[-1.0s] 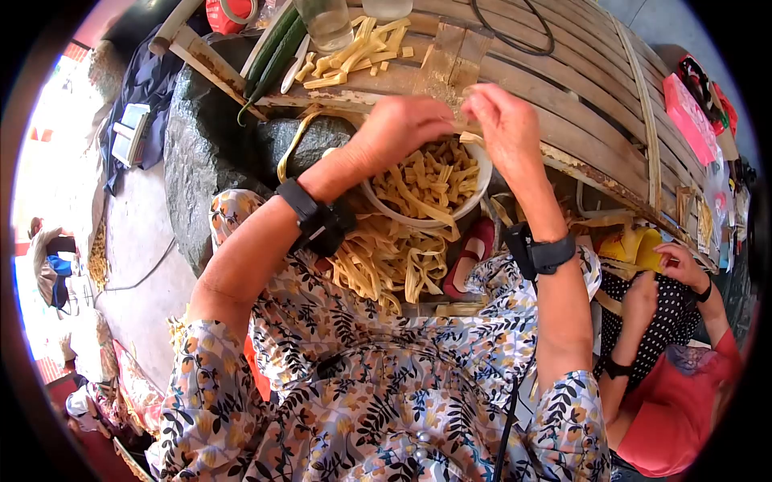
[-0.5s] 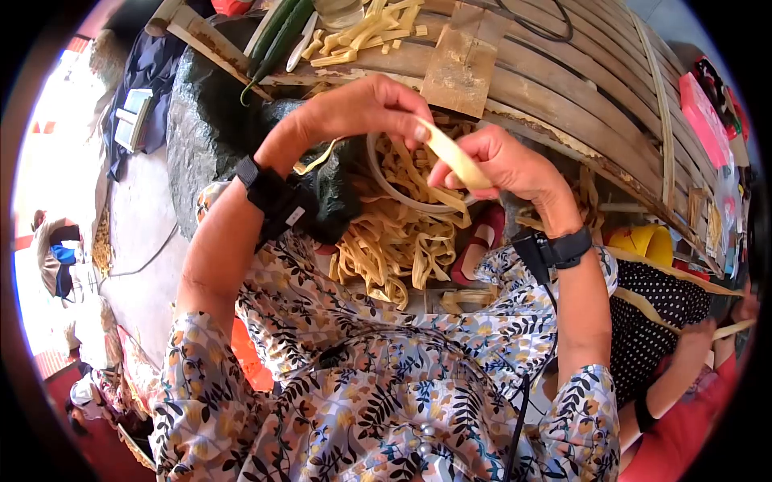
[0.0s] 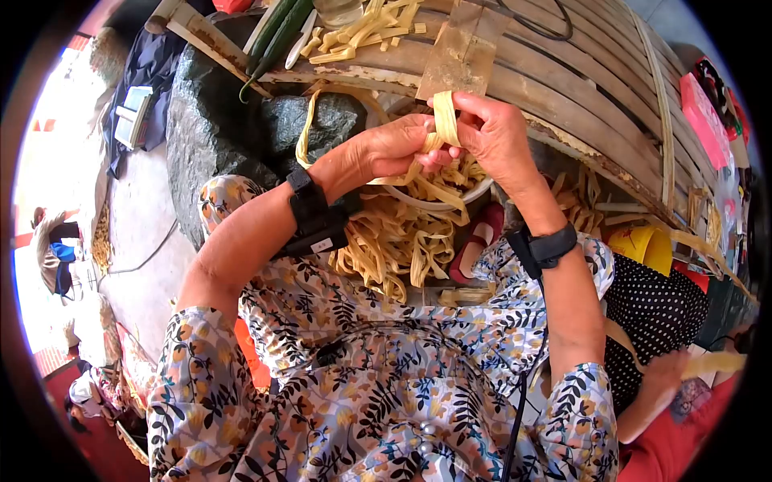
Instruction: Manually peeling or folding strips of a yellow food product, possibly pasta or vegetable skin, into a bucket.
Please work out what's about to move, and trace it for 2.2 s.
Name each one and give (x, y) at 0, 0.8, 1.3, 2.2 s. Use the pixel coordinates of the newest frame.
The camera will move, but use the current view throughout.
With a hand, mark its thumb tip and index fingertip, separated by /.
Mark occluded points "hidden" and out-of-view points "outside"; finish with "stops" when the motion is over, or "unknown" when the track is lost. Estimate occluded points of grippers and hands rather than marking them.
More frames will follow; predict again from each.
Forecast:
long flat yellow strip: (443, 123) (446, 110) (455, 110) (463, 37)
left hand: (444, 119)/(465, 140) (444, 93)/(442, 104) (434, 107)/(432, 124) (439, 32)/(438, 47)
right hand: (438, 126)/(438, 105) (466, 101)/(464, 100) (463, 109)/(455, 100) (511, 42)/(503, 46)

